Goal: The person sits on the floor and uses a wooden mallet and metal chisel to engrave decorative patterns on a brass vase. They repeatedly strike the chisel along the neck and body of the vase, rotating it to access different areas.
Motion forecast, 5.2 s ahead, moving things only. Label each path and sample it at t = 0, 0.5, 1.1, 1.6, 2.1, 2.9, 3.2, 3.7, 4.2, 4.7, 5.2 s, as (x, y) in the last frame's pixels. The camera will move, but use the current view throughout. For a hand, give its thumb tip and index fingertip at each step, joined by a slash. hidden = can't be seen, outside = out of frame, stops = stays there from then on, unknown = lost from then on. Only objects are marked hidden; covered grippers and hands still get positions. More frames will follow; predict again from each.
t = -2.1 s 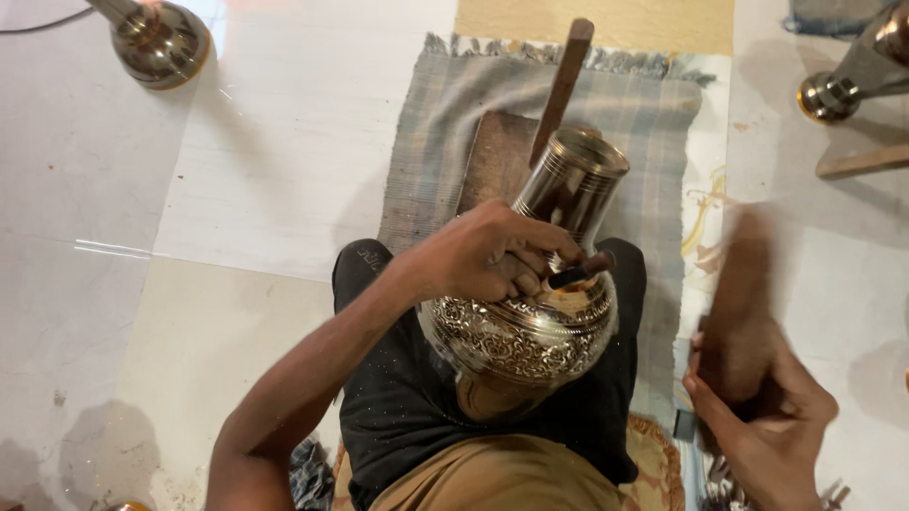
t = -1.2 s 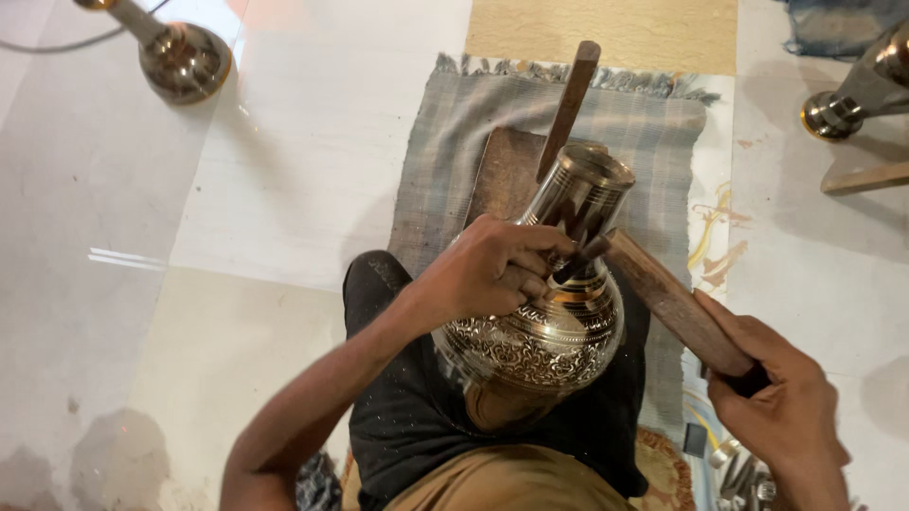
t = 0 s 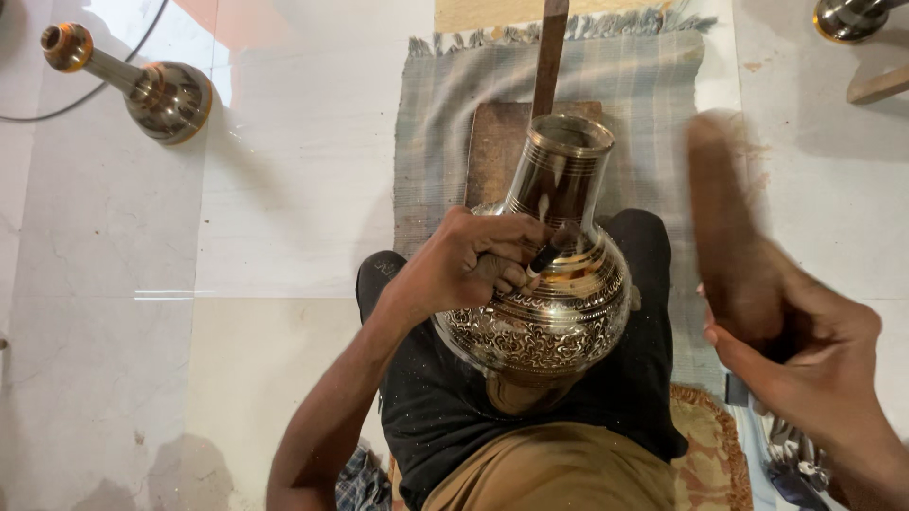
wooden mallet stick: (733, 244) (729, 263) (690, 292) (769, 258) (700, 274) (697, 320) (684, 319) (733, 302) (747, 274) (701, 279) (736, 274)
dark-handled metal chisel: (545, 255) (548, 259) (552, 263) (556, 252) (556, 254) (613, 249) (612, 257) (610, 257) (611, 255) (602, 252) (597, 253)
left hand: (507, 264)/(545, 240) (493, 264)/(550, 245) (495, 261)/(551, 251) (513, 268)/(555, 237) (513, 264)/(552, 238) (570, 272)/(607, 241) (566, 273)/(612, 246) (561, 284)/(612, 247) (551, 275)/(609, 241) (547, 284)/(596, 237) (532, 279)/(589, 235)
right hand: (715, 338)/(723, 250) (722, 356)/(730, 266) (717, 366)/(719, 281) (723, 338)/(749, 269) (724, 328)/(732, 272) (678, 390)/(712, 320) (678, 393)/(708, 314) (740, 374)/(748, 290) (742, 362)/(752, 284) (721, 346)/(739, 274) (717, 339)/(733, 258)

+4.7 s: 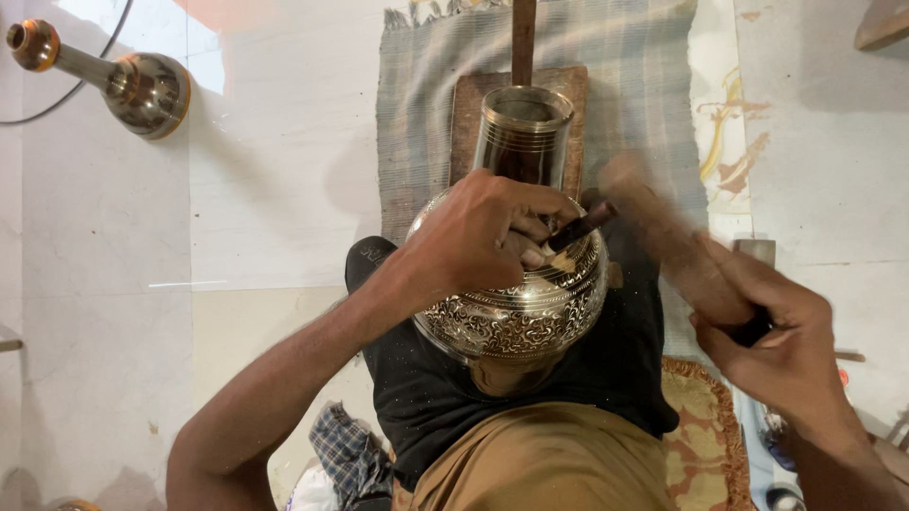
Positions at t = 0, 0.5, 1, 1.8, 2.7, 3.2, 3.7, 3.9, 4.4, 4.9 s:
wooden mallet stick: (682, 253) (719, 246) (733, 229) (688, 257) (724, 239) (723, 240) (693, 247) (723, 230) (716, 298) (706, 371)
dark-handled metal chisel: (577, 230) (572, 231) (567, 227) (565, 227) (564, 235) (560, 228) (558, 228) (556, 232) (392, 200) (356, 323)
engraved brass vase: (511, 253) (507, 259) (505, 258) (504, 264) (500, 271) (501, 272) (499, 277) (496, 279) (504, 270) (504, 270)
left hand: (522, 266)/(569, 215) (508, 261)/(563, 213) (508, 263)/(558, 214) (505, 257)/(559, 214) (504, 258)/(554, 218) (500, 255)/(547, 214) (497, 252)/(544, 216) (504, 253)/(547, 219) (417, 224)/(415, 204) (370, 337)/(357, 329)
right hand: (704, 321)/(720, 246) (702, 314)/(716, 229) (706, 315)/(722, 230) (703, 321)/(724, 255) (694, 323)/(716, 235) (692, 316)/(709, 243) (707, 305)/(718, 249) (693, 315)/(727, 238) (688, 324)/(706, 275) (699, 380)/(708, 348)

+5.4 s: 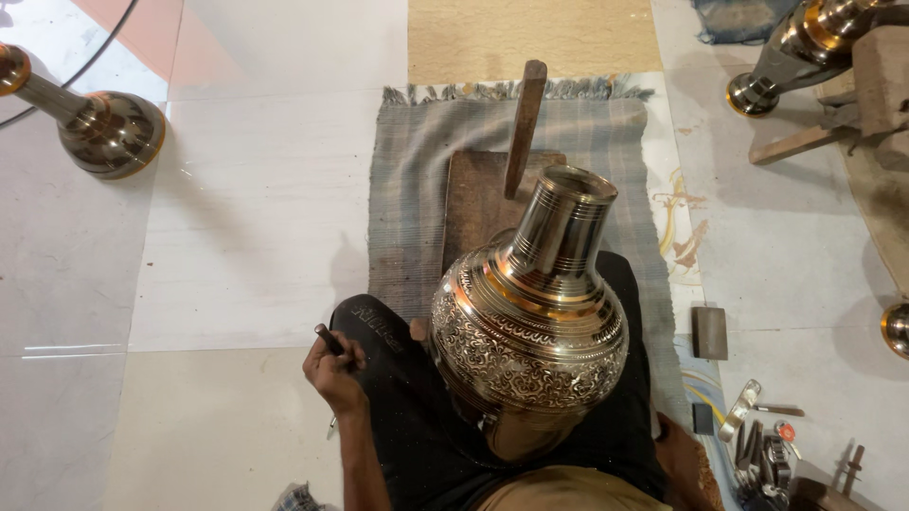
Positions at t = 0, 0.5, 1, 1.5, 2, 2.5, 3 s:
wooden mallet stick: (663, 412) (673, 406) (656, 424) (660, 433) (661, 406) (662, 384) (614, 350)
dark-handled metal chisel: (332, 343) (329, 417) (323, 412) (314, 423) (273, 407) (531, 224) (599, 216)
left hand: (336, 356)/(345, 344) (332, 410)/(314, 407) (325, 386)/(312, 390) (311, 393)/(301, 403) (284, 405)/(278, 390) (555, 259)/(549, 213) (556, 245)/(600, 201)
right hand: (627, 411)/(644, 395) (646, 428)/(680, 391) (641, 438)/(668, 393) (649, 424)/(665, 376) (647, 426)/(658, 404) (645, 396)/(657, 372) (599, 401)/(608, 372)

